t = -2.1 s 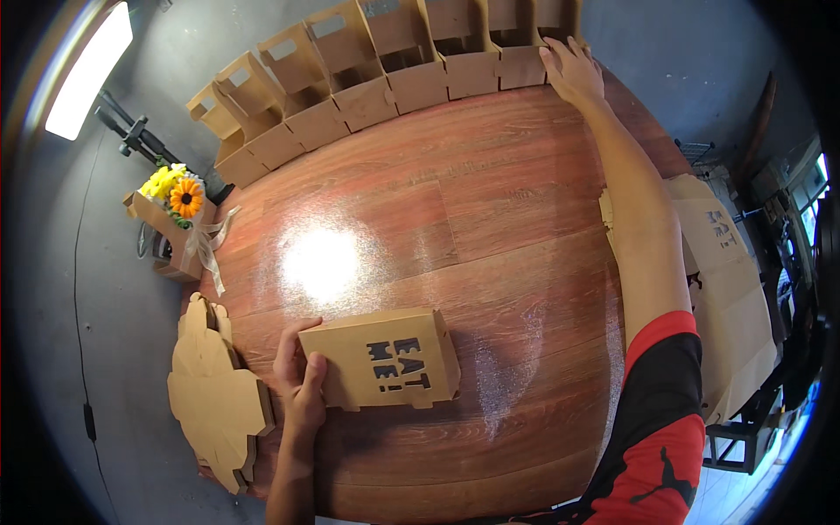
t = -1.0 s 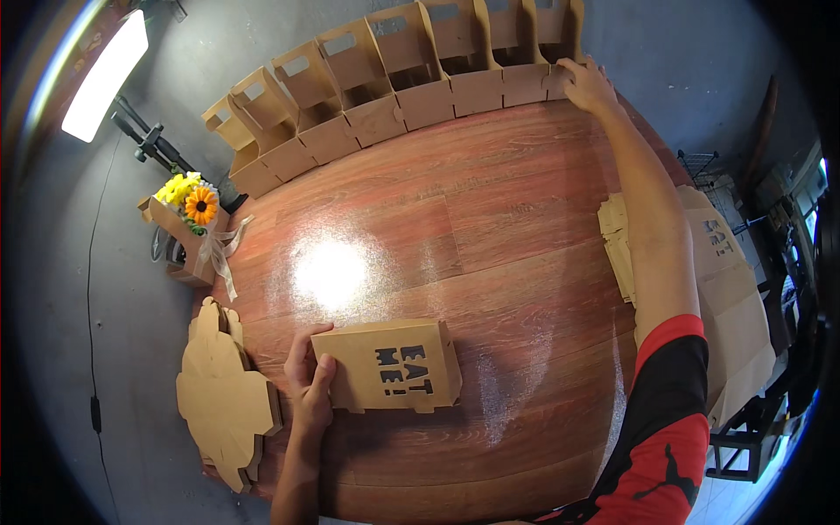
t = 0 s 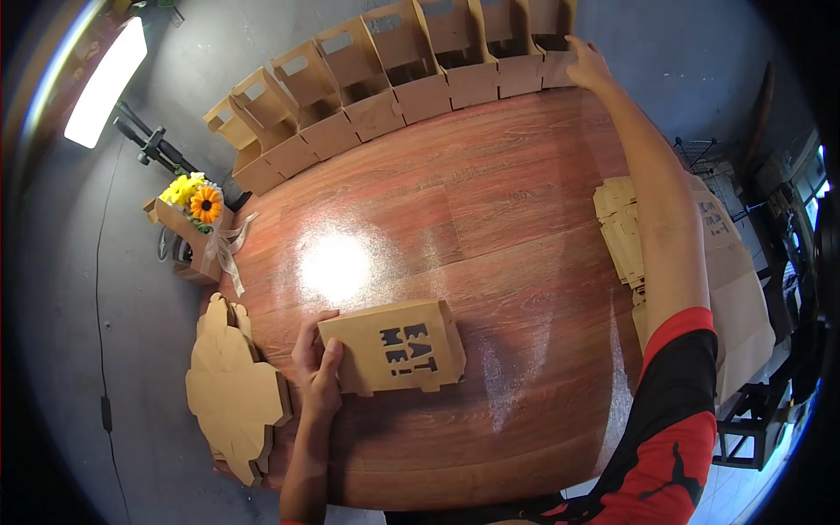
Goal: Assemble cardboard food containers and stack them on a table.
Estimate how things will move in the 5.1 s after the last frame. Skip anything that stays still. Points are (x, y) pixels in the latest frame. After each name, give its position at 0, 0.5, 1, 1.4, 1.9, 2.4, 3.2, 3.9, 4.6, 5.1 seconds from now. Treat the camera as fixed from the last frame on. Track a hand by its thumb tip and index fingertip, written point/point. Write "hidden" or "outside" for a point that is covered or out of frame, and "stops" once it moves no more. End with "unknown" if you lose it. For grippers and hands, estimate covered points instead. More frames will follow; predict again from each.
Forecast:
folded cardboard EAT ME food box: (391, 348) (372, 351) (289, 311) (282, 283) (254, 221) (254, 212) (261, 202) (259, 203) (261, 200) (264, 221)
left hand: (335, 338)/(333, 313) (342, 319)/(331, 297) (383, 311)/(345, 287) (337, 280)/(318, 264) (292, 243)/(272, 205) (284, 228)/(269, 207) (275, 236)/(263, 199) (282, 222)/(269, 192) (296, 211)/(276, 187) (288, 198)/(273, 198)
right hand: (571, 65)/(564, 34) (478, 169)/(458, 133) (443, 195)/(443, 167) (441, 197)/(439, 169) stops

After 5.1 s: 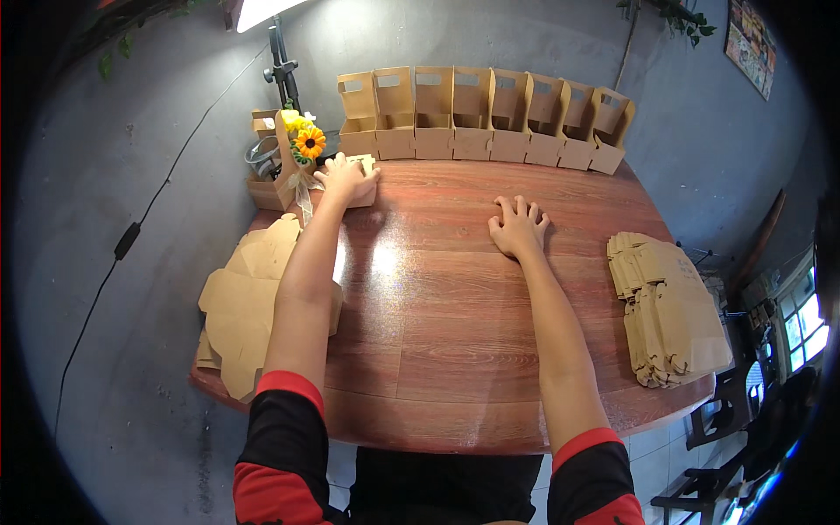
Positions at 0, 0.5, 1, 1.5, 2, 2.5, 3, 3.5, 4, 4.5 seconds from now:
folded cardboard EAT ME food box: (354, 180) (356, 172) (363, 169) (343, 168) (364, 173) (329, 169) (331, 167) (319, 175) stops
left hand: (376, 174)/(358, 170) (368, 171)/(358, 159) (355, 161)/(350, 152) (330, 188)/(323, 183) (379, 175)/(360, 160) (332, 177)/(325, 170) (339, 173)/(329, 164) (333, 342)/(317, 303) (366, 393)/(352, 363) (371, 392)/(357, 366)

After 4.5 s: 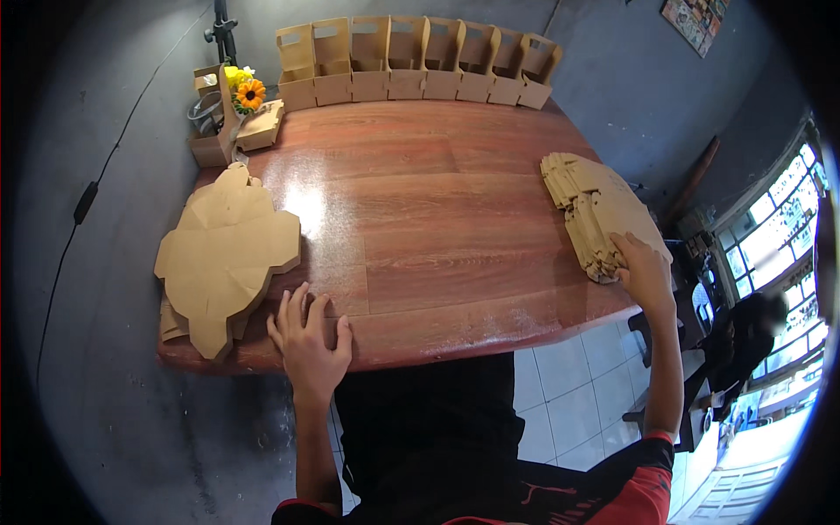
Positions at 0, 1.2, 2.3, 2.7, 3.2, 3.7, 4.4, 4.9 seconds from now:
cardboard food box blank with glossy lining: (614, 213) (616, 215) (610, 196) (661, 158) (541, 66) (399, 50) (415, 61) (390, 43)
left hand: (341, 323)/(323, 298) (171, 169)/outside (535, 202)/(501, 146) (516, 322)/(510, 221) (469, 195)/(440, 90) (347, 81)/(257, 21) (381, 112)/(397, 57) (366, 99)/(354, 120)
right hand: (623, 274)/(615, 234) (610, 240)/(614, 226) (642, 217)/(643, 215) (704, 155)/(705, 147) (635, 66)/(630, 58) (564, 47)/(559, 41) (577, 42)/(592, 31) (357, 95)/(451, 4)

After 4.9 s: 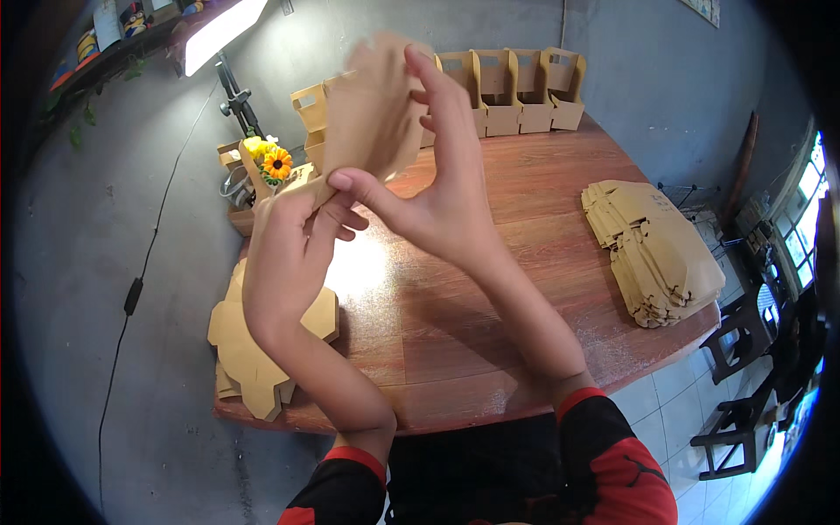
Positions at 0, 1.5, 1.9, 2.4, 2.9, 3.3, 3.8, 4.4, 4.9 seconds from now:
cardboard food box blank with glossy lining: (371, 115) (426, 156) (426, 250) (397, 267) (416, 275) (409, 261) (411, 214) (405, 196) (415, 216)
left hand: (353, 190)/(353, 206) (408, 151)/(411, 130) (400, 158)/(406, 158) (380, 157)/(396, 175) (393, 190)/(399, 158) (389, 198)/(379, 117) (380, 156)/(371, 101) (375, 141)/(386, 101) (403, 168)/(416, 132)
right hand: (339, 191)/(413, 59) (415, 135)/(437, 66) (434, 138)/(407, 108) (447, 175)/(411, 162) (459, 174)/(429, 152) (483, 171)/(411, 133) (468, 195)/(391, 137) (442, 229)/(404, 192) (440, 206)/(438, 154)

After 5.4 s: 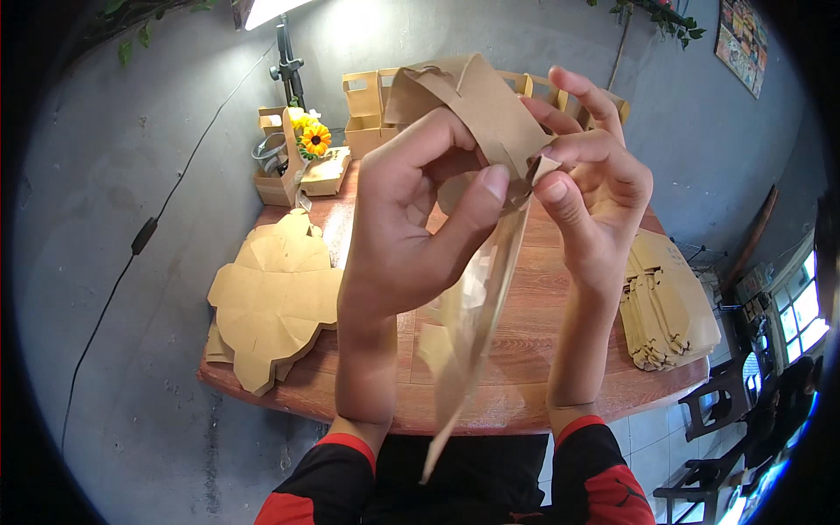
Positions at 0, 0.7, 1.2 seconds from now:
cardboard food box blank with glossy lining: (488, 197) (502, 150) (482, 139)
left hand: (502, 168)/(508, 146) (495, 202)/(493, 186) (470, 188)/(452, 161)
right hand: (521, 184)/(533, 149) (519, 213)/(557, 182) (481, 199)/(519, 161)

